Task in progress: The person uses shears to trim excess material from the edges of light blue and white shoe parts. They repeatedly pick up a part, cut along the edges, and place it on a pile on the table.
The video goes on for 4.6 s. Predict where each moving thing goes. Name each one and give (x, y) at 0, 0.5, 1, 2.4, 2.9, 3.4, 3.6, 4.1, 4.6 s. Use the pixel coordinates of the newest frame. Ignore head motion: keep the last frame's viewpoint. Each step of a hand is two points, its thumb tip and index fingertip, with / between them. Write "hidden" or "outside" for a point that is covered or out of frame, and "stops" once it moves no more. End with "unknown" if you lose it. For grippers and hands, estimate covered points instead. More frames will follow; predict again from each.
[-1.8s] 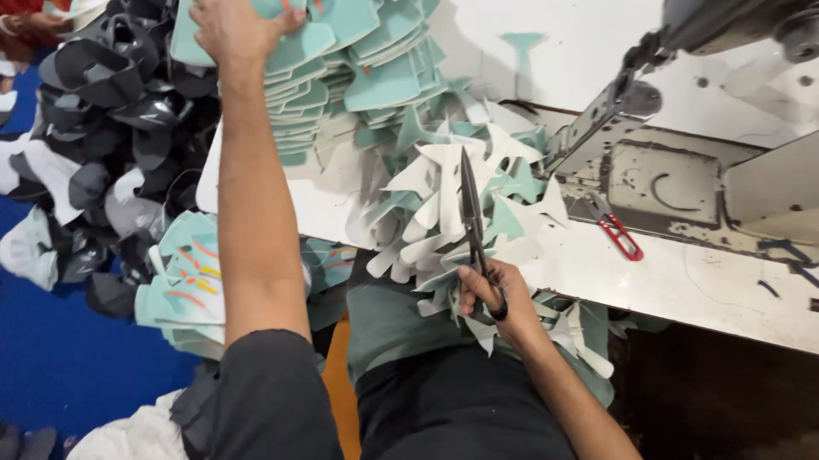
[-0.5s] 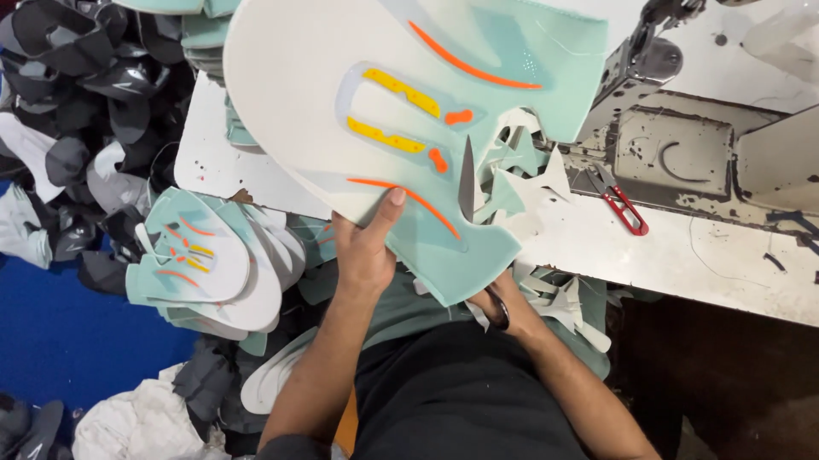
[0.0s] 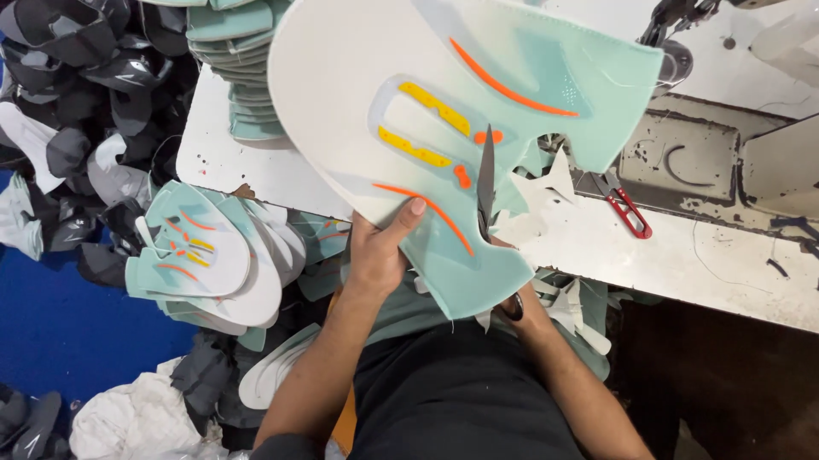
large black shears: (488, 224) (492, 218) (477, 227) (469, 223) (457, 236) (465, 225) (465, 221) (476, 184) (457, 166)
mint and white shoe upper: (433, 130) (454, 141) (451, 144) (441, 149) (450, 172) (452, 173) (450, 171) (476, 190) (470, 177)
left hand: (419, 204)/(413, 172) (425, 206)/(424, 180) (390, 178)/(377, 146) (388, 187)/(377, 154) (388, 170)/(370, 134) (395, 180)/(381, 151) (393, 152)/(381, 117) (417, 200)/(407, 159) (402, 208)/(393, 174)
right hand: (467, 269)/(467, 254) (482, 261)/(467, 253) (476, 282)/(477, 283) (468, 272)/(476, 281) (451, 289)/(437, 280) (454, 273)/(457, 284) (453, 269)/(459, 280) (465, 269)/(461, 255) (470, 279)/(468, 250)

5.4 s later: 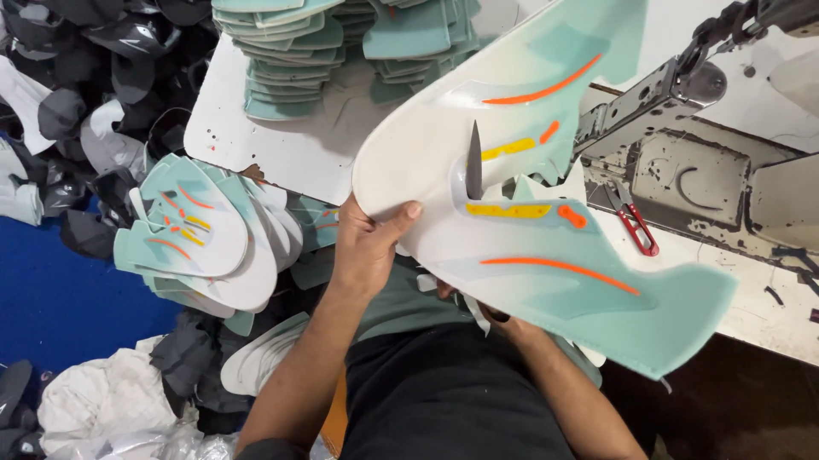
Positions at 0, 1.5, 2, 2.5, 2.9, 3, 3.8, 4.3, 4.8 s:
large black shears: (475, 179) (469, 175) (481, 193) (490, 220) (487, 215) (486, 218) (486, 214) (496, 284) (473, 212)
mint and white shoe upper: (505, 181) (477, 144) (483, 178) (494, 206) (499, 225) (499, 231) (474, 253) (418, 201) (209, 227)
left hand: (419, 209)/(412, 174) (421, 183)/(416, 157) (431, 204)/(428, 176) (429, 201)/(427, 186) (433, 210)/(436, 193) (434, 211)/(437, 195) (429, 215)/(439, 193) (336, 198)/(314, 166) (101, 146)/(12, 146)
right hand: (471, 274)/(471, 261) (466, 279)/(467, 289) (474, 291)/(480, 255) (483, 284)/(484, 252) (509, 290)/(504, 265) (510, 289)/(505, 265) (505, 268)/(489, 249) (472, 259)/(473, 253) (461, 251)/(466, 272)

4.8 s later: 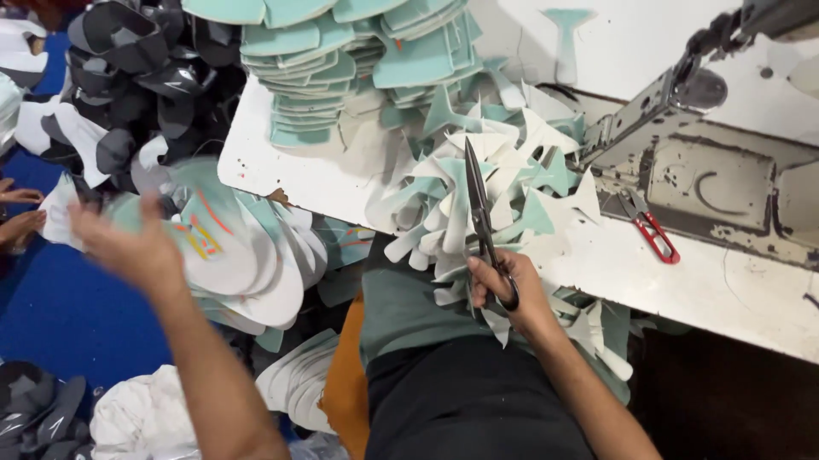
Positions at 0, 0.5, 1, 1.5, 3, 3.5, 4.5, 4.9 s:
large black shears: (482, 224) (495, 239) (473, 244) (512, 326) (509, 238) (516, 247) (489, 247) (495, 239)
mint and white shoe upper: (275, 6) outside outside (443, 117) (465, 140) (495, 160) (485, 184) (486, 192)
left hand: (147, 176)/(75, 179) outside (286, 29)/outside (420, 196)/(396, 152) (432, 201)/(431, 175) (434, 203)/(437, 176) (424, 173)/(410, 131) (431, 189)/(419, 158)
right hand: (471, 262)/(478, 283) (483, 276)/(489, 294) (465, 284)/(473, 297) (482, 320)/(452, 293) (505, 284)/(503, 281) (520, 297)/(519, 296) (489, 298)/(473, 292) (485, 288)/(491, 300)

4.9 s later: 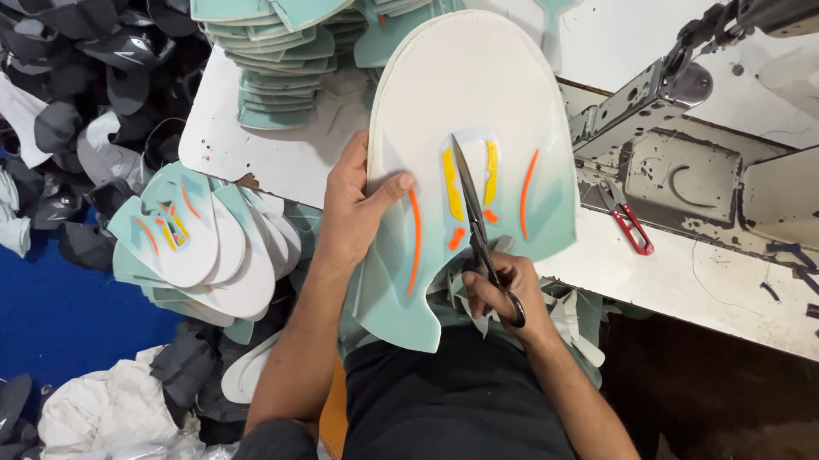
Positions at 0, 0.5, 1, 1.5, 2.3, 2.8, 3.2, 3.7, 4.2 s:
large black shears: (477, 227) (482, 225) (468, 175) (455, 184) (456, 193) (481, 205) (474, 187) (480, 207) (482, 212)
mint and white shoe upper: (471, 179) (484, 199) (492, 189) (484, 186) (487, 173) (473, 157) (469, 153) (483, 179) (490, 197)
left hand: (415, 175)/(403, 142) (423, 187)/(419, 154) (415, 206)/(401, 160) (402, 211)/(396, 181) (407, 204)/(402, 166) (407, 192)/(398, 156) (420, 198)/(410, 164) (426, 198)/(426, 172) (432, 210)/(433, 185)
right hand: (468, 277)/(472, 289) (471, 280)/(472, 277) (461, 276)/(454, 254) (440, 277)/(436, 277) (452, 277)/(447, 274) (463, 274)/(466, 245) (463, 279)/(463, 259) (473, 275)/(466, 260) (497, 266)/(481, 252)

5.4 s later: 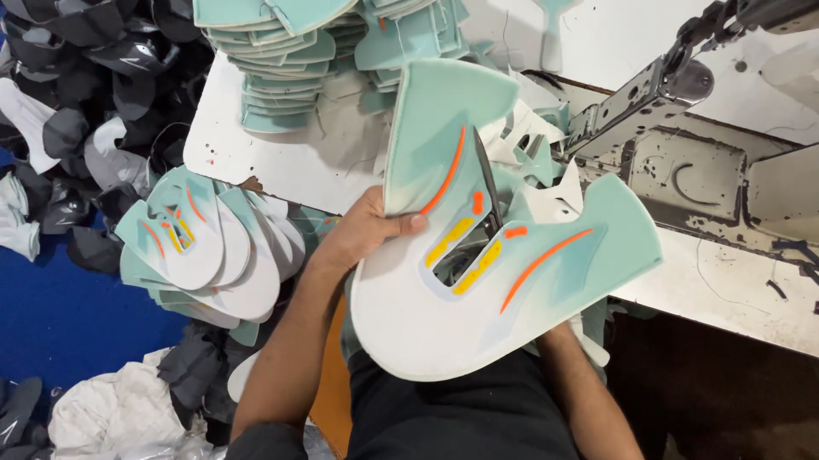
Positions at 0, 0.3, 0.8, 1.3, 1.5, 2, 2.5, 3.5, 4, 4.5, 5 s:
large black shears: (493, 215) (497, 218) (500, 214) (504, 213) (511, 220) (508, 226) (501, 305) (501, 227) (491, 244) (487, 242) (486, 233)
mint and white shoe upper: (468, 249) (482, 247) (131, 138) (178, 231) (185, 239) stops
mint and white shoe upper: (275, 11) (275, 11) (275, 11) (275, 11) (275, 11) outside (408, 85) (459, 132) (463, 143) (475, 158) (464, 155)
left hand: (425, 224)/(436, 211) (435, 221)/(443, 194) (96, 207)/(32, 185) (184, 266)/(168, 284) (185, 95)/(129, 88) outside (384, 175)/(374, 142) (424, 195)/(424, 167) (399, 166)/(389, 138) (408, 174)/(399, 138) (405, 166)/(397, 132)
right hand: (539, 269)/(523, 258) (513, 267)/(511, 250) (481, 252)/(484, 272) (490, 253)/(493, 276) (493, 258)/(495, 280) (491, 261)/(493, 281) (473, 297)/(464, 266) (479, 277)/(486, 278) (490, 300)/(479, 294) (482, 296)/(479, 294) (475, 285)/(486, 297)

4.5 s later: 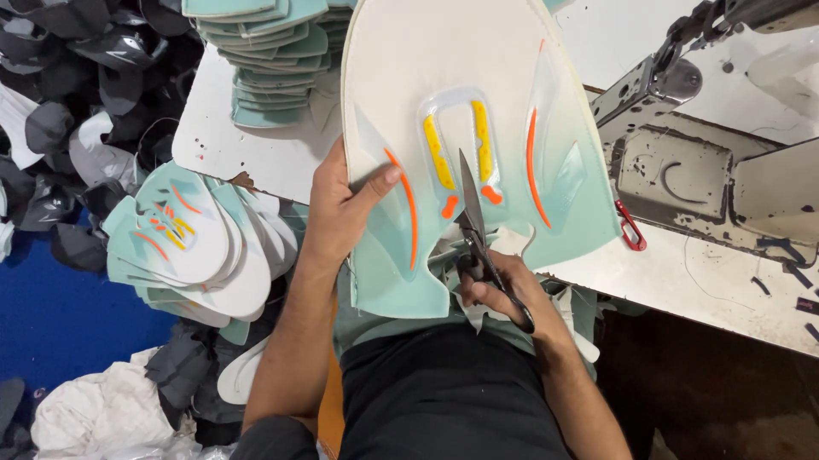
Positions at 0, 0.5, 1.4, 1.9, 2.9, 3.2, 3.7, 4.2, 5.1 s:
large black shears: (476, 236) (476, 228) (466, 233) (467, 227) (446, 182) (443, 178) (455, 189) (468, 164) (475, 182)
mint and white shoe upper: (462, 151) (451, 148) (460, 178) (456, 201) (456, 186) (468, 171) (465, 165) (457, 131) (462, 157)
left hand: (397, 169)/(388, 133) (394, 160)/(385, 126) (409, 172)/(394, 144) (413, 160)/(399, 116) (370, 187)/(358, 150) (382, 206)/(372, 169) (395, 206)/(383, 171) (419, 202)/(415, 170) (412, 187)/(397, 163)
right hand: (472, 290)/(469, 289) (465, 280)/(476, 292) (453, 276)/(456, 289) (456, 273)/(456, 268) (426, 274)/(427, 281) (443, 281)/(443, 291) (443, 279)/(441, 278) (457, 266)/(458, 278) (471, 279)/(477, 249)

